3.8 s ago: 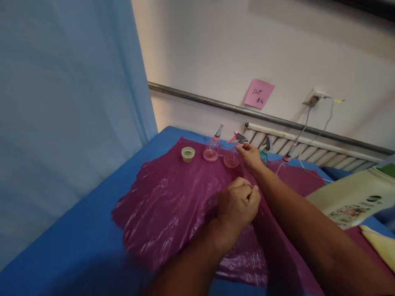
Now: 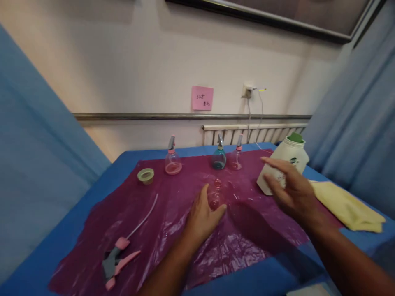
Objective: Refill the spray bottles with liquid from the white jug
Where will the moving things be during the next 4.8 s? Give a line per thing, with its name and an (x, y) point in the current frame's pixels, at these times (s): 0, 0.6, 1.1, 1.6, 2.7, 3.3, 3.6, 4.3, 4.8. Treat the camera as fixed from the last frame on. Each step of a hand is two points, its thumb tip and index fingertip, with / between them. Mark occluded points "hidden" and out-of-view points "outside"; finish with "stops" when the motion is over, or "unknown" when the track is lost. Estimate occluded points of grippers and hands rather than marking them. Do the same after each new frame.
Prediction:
clear pink spray bottle body: (216, 196) (214, 195) (213, 197) (211, 193) (200, 186) (206, 178) stops
white jug with green spout: (286, 164) (276, 167) (270, 168) (269, 175) (264, 176) (262, 178) stops
left hand: (222, 206)/(209, 184) (221, 201)/(205, 182) (222, 203)/(206, 183) (218, 200)/(200, 182) (208, 192)/(192, 175) (210, 190)/(203, 167) (209, 193)/(205, 170) (203, 193)/(205, 169) (202, 191)/(205, 167)

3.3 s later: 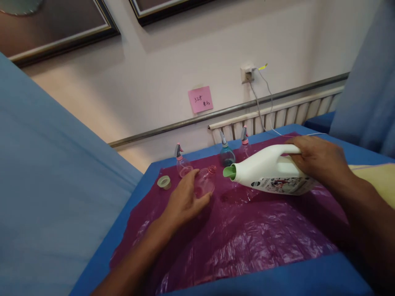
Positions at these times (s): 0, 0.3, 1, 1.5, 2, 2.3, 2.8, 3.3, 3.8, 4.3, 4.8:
left hand: (209, 194)/(202, 171) (209, 196)/(205, 173) (203, 196)/(204, 172) (201, 195)/(204, 171) (198, 195)/(205, 171) (199, 194)/(205, 171) (199, 193)/(208, 168) (197, 192)/(208, 166) (196, 191)/(209, 165) stops

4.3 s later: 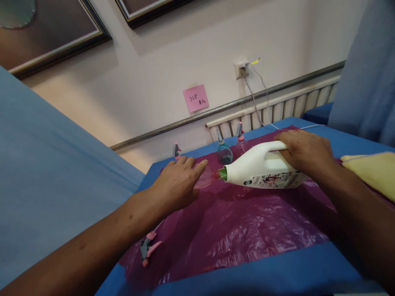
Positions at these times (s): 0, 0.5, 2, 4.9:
clear pink spray bottle body: (206, 178) (206, 178) (219, 171) (219, 197)
pink and grey spray head with tube: (146, 247) (146, 247) (146, 247) (86, 287)
white jug with green spout: (267, 166) (267, 166) (270, 166) (264, 180)
left hand: (193, 189)/(206, 164) (193, 188)/(206, 163) (204, 171)/(218, 161) (227, 202)/(211, 181)
right hand: (280, 147)/(277, 144) (279, 148)/(276, 144) (280, 147)/(277, 143) (146, 250)/(148, 245)

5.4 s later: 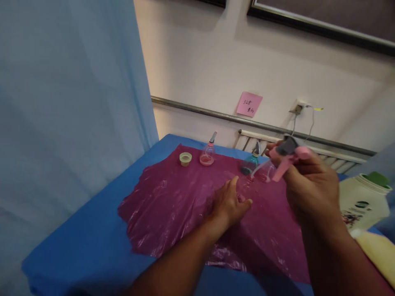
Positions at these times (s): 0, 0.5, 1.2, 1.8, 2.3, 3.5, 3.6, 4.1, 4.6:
clear pink spray bottle body: (243, 193) (248, 191) (249, 187) (252, 187) stops
pink and grey spray head with tube: (287, 151) (293, 158) (268, 172) (270, 176) (274, 175) (267, 177) (267, 176) (267, 172) (273, 172)
left hand: (250, 202)/(238, 177) (249, 203)/(240, 178) (249, 204)/(242, 180) (250, 205)/(245, 181) (256, 209)/(248, 184) (255, 209)/(250, 188) (255, 210)/(251, 189) (254, 207)/(249, 188) (254, 207)/(249, 188)
right hand: (271, 158)/(274, 147) (280, 162)/(282, 157) (257, 180)/(253, 176) (260, 182)/(255, 178) (263, 184)/(256, 181) (256, 182)/(259, 181) (256, 182)/(258, 179) (259, 180)/(256, 180) (259, 181)/(255, 177)

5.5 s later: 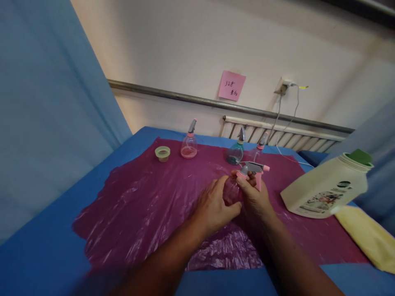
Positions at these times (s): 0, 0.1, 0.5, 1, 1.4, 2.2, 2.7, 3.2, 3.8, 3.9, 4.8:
clear pink spray bottle body: (232, 191) (232, 190) (234, 191) (238, 191) (216, 152) (212, 154) (216, 149) stops
pink and grey spray head with tube: (252, 169) (251, 168) (254, 170) (257, 174) (224, 130) (218, 133) stops
clear pink spray bottle body: (189, 147) (189, 147) (189, 147) (189, 147) (189, 147) (189, 147) (188, 152) (218, 166) (233, 186) (231, 187) (229, 194)
pink and grey spray head with tube: (192, 127) (192, 127) (192, 127) (192, 127) (192, 127) (192, 127) (191, 133) (222, 142) (245, 163) (242, 163) (243, 169)
left hand: (237, 204)/(233, 184) (237, 203)/(233, 184) (237, 204)/(235, 180) (237, 207)/(235, 171) (213, 179)/(210, 167) (210, 178)/(210, 168) (200, 173)/(198, 164) (210, 178)/(206, 163) (229, 198)/(223, 174) (233, 198)/(223, 176) (239, 201)/(229, 183)
right hand: (238, 177)/(238, 171) (240, 177)/(238, 170) (238, 180)/(238, 171) (243, 192)/(245, 175) (217, 138)/(225, 139) (213, 141)/(220, 140) (181, 151)/(190, 143) (209, 169)/(217, 159) (227, 190)/(237, 176) (229, 188)/(237, 176) (236, 182)/(235, 178)

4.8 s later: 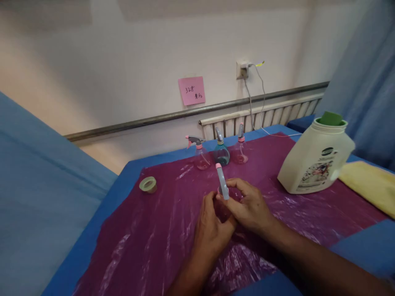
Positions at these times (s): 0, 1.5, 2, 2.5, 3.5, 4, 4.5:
clear pink spray bottle body: (225, 206) (223, 207) (224, 210) (229, 207) (232, 222) hidden hidden
pink and grey spray head with tube: (222, 182) (222, 183) (216, 189) (263, 174) (135, 213) (126, 285) (117, 284)
left hand: (235, 212)/(221, 195) (236, 211)/(224, 193) (237, 212)/(231, 198) (236, 219)/(223, 193) (240, 221)/(230, 199) unknown
right hand: (222, 196)/(221, 191) (223, 195)/(219, 187) (219, 195)/(218, 188) (250, 183)/(244, 171) (157, 204)/(154, 192) (145, 259)/(130, 271) (230, 242)/(216, 224)

